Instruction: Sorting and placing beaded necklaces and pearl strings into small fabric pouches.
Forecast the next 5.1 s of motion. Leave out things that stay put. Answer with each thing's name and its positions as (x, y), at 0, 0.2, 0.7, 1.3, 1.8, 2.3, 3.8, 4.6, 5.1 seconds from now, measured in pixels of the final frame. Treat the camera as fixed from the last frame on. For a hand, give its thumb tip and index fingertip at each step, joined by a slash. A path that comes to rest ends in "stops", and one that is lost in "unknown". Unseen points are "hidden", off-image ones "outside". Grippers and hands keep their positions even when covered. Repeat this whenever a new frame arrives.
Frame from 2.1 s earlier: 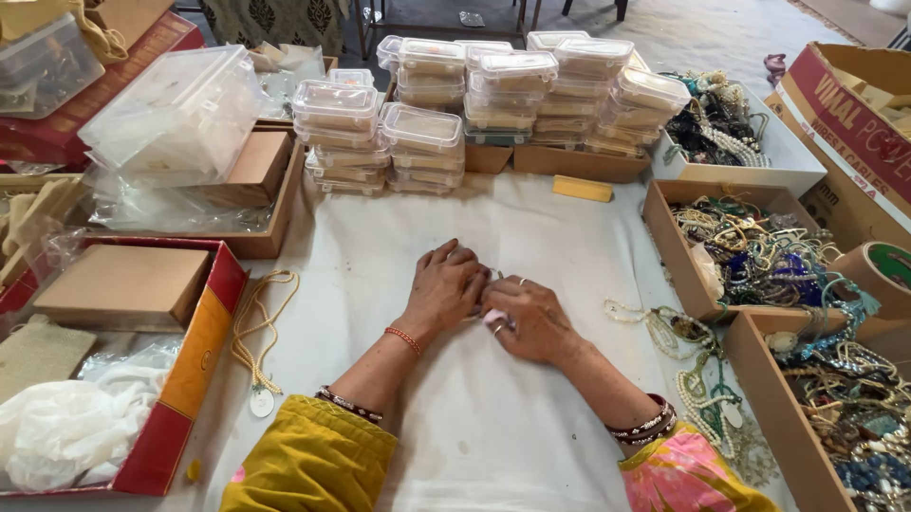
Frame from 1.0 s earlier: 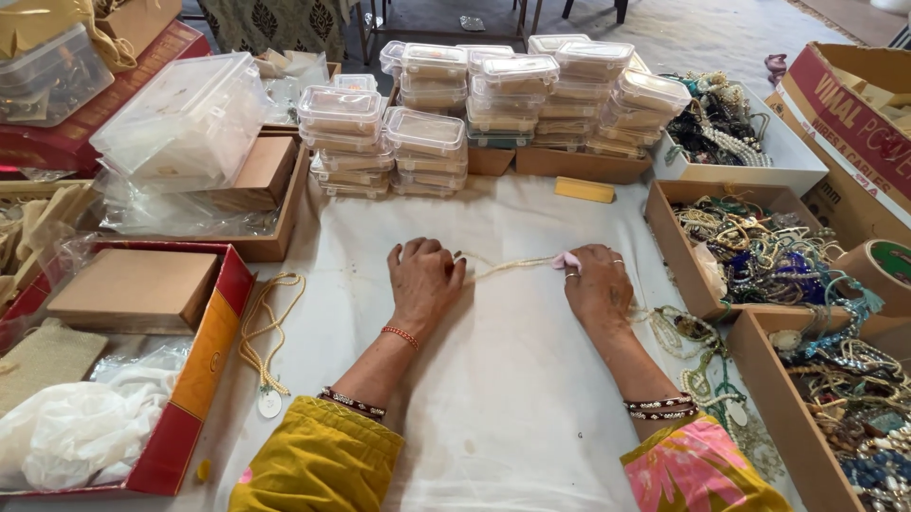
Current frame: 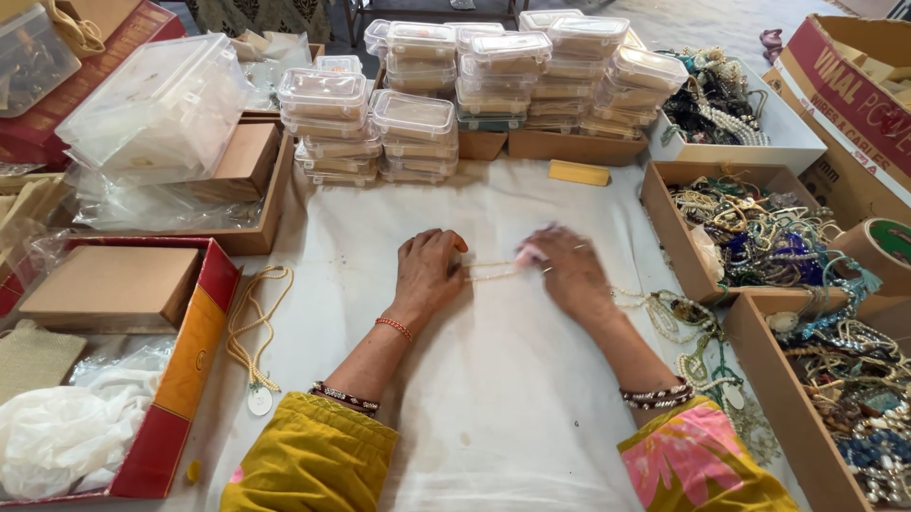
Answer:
small pink cloth: (528, 256) (577, 241) (518, 259) (477, 275) (550, 229) (576, 237) (572, 238) (580, 237) (508, 259)
thin cream pearl string: (492, 270) (514, 262) (488, 265) (540, 252) (509, 260) (516, 257) (513, 258) (517, 257) (496, 277)
left hand: (455, 272)/(461, 251) (453, 270)/(460, 248) (457, 267)/(461, 237) (463, 276)/(464, 257) (472, 278)/(468, 269) (470, 274)/(457, 276) (453, 267)/(457, 241) (457, 267)/(458, 245) (471, 290)/(466, 283)
right hand: (545, 259)/(524, 254) (593, 254)/(577, 237) (528, 270)/(511, 246) (484, 297)/(471, 263) (559, 244)/(550, 220) (586, 256)/(567, 241) (587, 257)/(569, 243) (581, 264)/(581, 247) (539, 272)/(517, 255)

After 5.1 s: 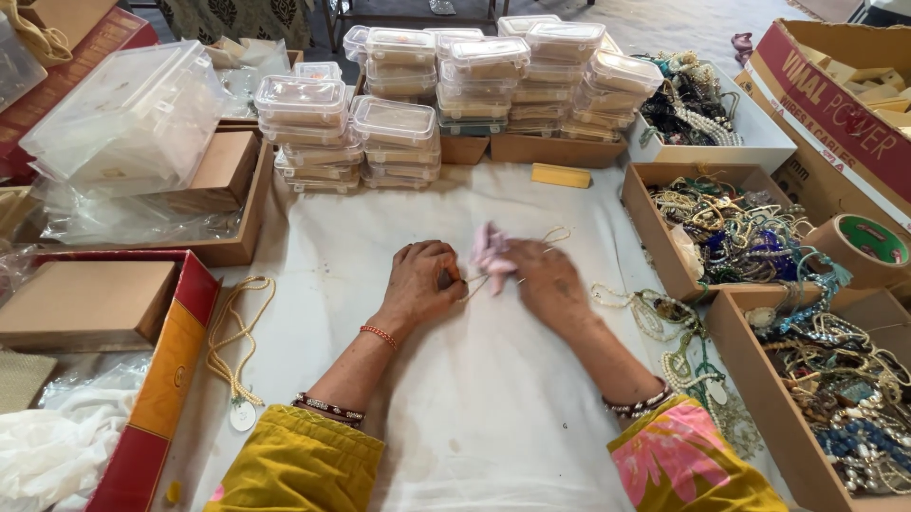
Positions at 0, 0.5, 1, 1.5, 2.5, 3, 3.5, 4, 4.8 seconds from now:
small pink cloth: (492, 259) (464, 268) (563, 237) (474, 271) (568, 234) (496, 262) (461, 281) (567, 229) (585, 212)
thin cream pearl string: (481, 277) (538, 254) (499, 257) (520, 242) (507, 265) (468, 268) (529, 254) (505, 260) (513, 253)
left hand: (457, 291)/(452, 284) (440, 268)/(436, 250) (437, 263)/(436, 245) (453, 282)/(440, 229) (446, 280)/(452, 273) (442, 269)/(446, 265) (461, 289)/(459, 266) (440, 268)/(451, 258) (450, 265)/(447, 260)
right hand: (524, 272)/(501, 255) (500, 280)/(476, 255) (590, 256)/(569, 236) (510, 281)/(477, 260) (587, 254)/(578, 239) (516, 276)/(503, 258) (474, 306)/(470, 281) (587, 257)/(585, 234) (588, 239)/(602, 207)

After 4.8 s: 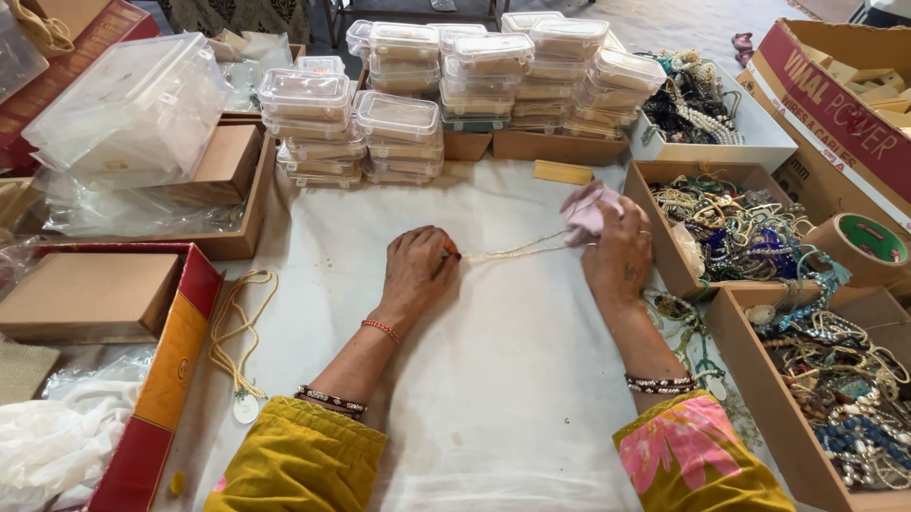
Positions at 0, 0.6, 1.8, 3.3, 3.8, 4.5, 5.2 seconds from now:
small pink cloth: (587, 210) (593, 227) (580, 222) (538, 249) (460, 289) (462, 289) (478, 275)
thin cream pearl string: (515, 250) (471, 239) (506, 258) (498, 264) (527, 257) (531, 256) (546, 249)
left hand: (452, 261)/(449, 257) (401, 216)/(403, 205) (437, 274)/(438, 268) (451, 284)/(442, 278) (453, 286)/(445, 264) (452, 288)/(446, 270) (453, 286)/(446, 275)
right hand: (589, 238)/(604, 205) (541, 249)/(541, 241) (597, 247)/(589, 228) (554, 257)/(537, 251) (482, 298)/(450, 274) (473, 288)/(456, 272) (490, 275)/(475, 255)

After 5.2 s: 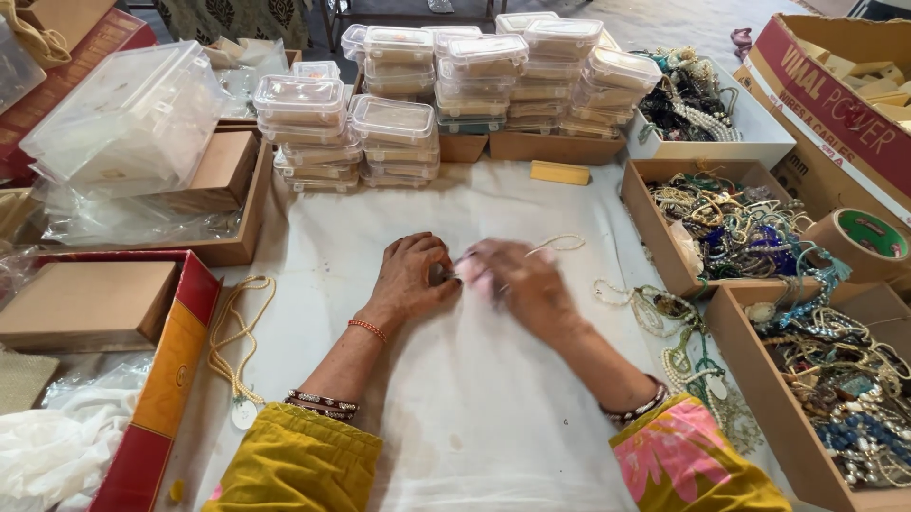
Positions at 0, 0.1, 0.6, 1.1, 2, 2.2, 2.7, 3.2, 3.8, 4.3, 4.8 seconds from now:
small pink cloth: (477, 274) (461, 291) (544, 249) (532, 256) (553, 249) (499, 267) (560, 244) (472, 273) (482, 284) (488, 273) (531, 254)
thin cream pearl string: (544, 247) (541, 249) (500, 263) (494, 266) (501, 259) (473, 263) (514, 250) (529, 249) stops
white pearl necklace: (629, 300) (629, 300) (629, 300) (629, 300) (629, 300) (629, 300) (629, 300) (629, 300) (662, 294) (508, 269) (501, 285)
left hand: (452, 286)/(445, 275) (456, 283)/(443, 267) (451, 284)/(443, 276) (448, 283)/(441, 274) (441, 275)/(435, 267) (439, 272)/(437, 264) (436, 263)/(434, 257) (567, 285)/(569, 268) (641, 266)/(630, 263) (414, 238)/(418, 241) (447, 275)/(444, 271)
right hand: (488, 274)/(473, 255) (490, 294)/(456, 274) (563, 256)/(550, 231) (558, 254)/(538, 242) (577, 251)/(560, 232) (523, 267)/(501, 238) (573, 251)/(561, 220) (501, 286)/(493, 258) (506, 284)/(485, 259) (504, 275)/(480, 255) (560, 264)/(535, 235)

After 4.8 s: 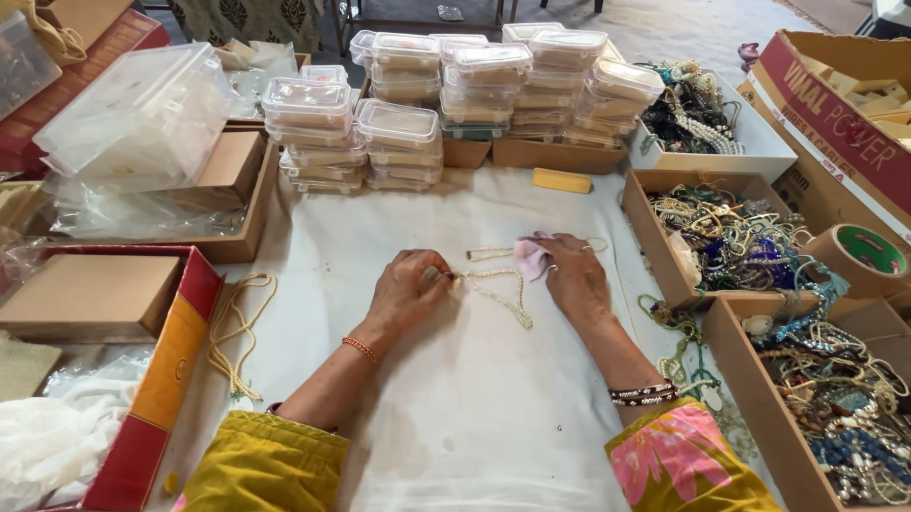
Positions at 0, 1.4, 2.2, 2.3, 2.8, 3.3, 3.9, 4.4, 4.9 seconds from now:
small pink cloth: (530, 259) (526, 274) (548, 262) (560, 261) (506, 280) (470, 297) (520, 261) (555, 260) (476, 291)
white pearl necklace: (498, 289) (492, 280) (497, 281) (504, 279) (479, 286) (539, 266) (489, 285) (506, 279) (557, 264)
left hand: (446, 278)/(443, 274) (444, 299)/(450, 293) (441, 296)/(435, 262) (442, 295)/(435, 262) (442, 297)/(437, 262) (449, 307)/(450, 294) stops
right hand: (559, 270)/(535, 241) (538, 273)/(523, 267) (552, 264)/(544, 255) (558, 261)/(560, 246) (520, 273)/(502, 281) (496, 289)/(469, 271) (524, 254)/(517, 243) (552, 262)/(547, 255) (503, 293)/(474, 271)

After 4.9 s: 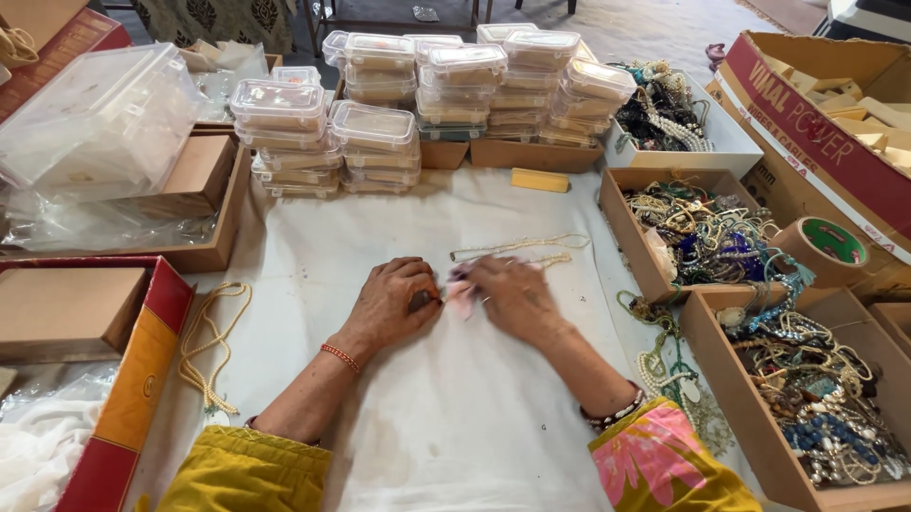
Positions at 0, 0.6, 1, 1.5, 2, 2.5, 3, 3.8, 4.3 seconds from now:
small pink cloth: (461, 292) (452, 308) (542, 254) (538, 257) (536, 257) (494, 265) (523, 264) (513, 260) (443, 304)
thin cream pearl string: (518, 246) (518, 246) (518, 246) (522, 257) (438, 245) (430, 244) stops
white pearl necklace: (541, 263) (539, 264) (490, 279) (505, 276) (479, 281) (464, 284) (476, 274) (467, 283) (534, 260)
left hand: (432, 308)/(431, 293) (432, 308)/(429, 293) (437, 308)/(430, 300) (475, 284)/(474, 254) (379, 279)/(370, 261) (435, 314)/(432, 287) (432, 309)/(425, 293) (424, 309)/(420, 302) (425, 313)/(421, 299)
right hand: (488, 293)/(459, 272) (462, 294)/(444, 272) (536, 263)/(538, 245) (532, 258)/(540, 245) (534, 256)/(538, 247) (506, 254)/(493, 238) (524, 269)/(516, 266) (536, 265)/(529, 254) (463, 306)/(443, 286)

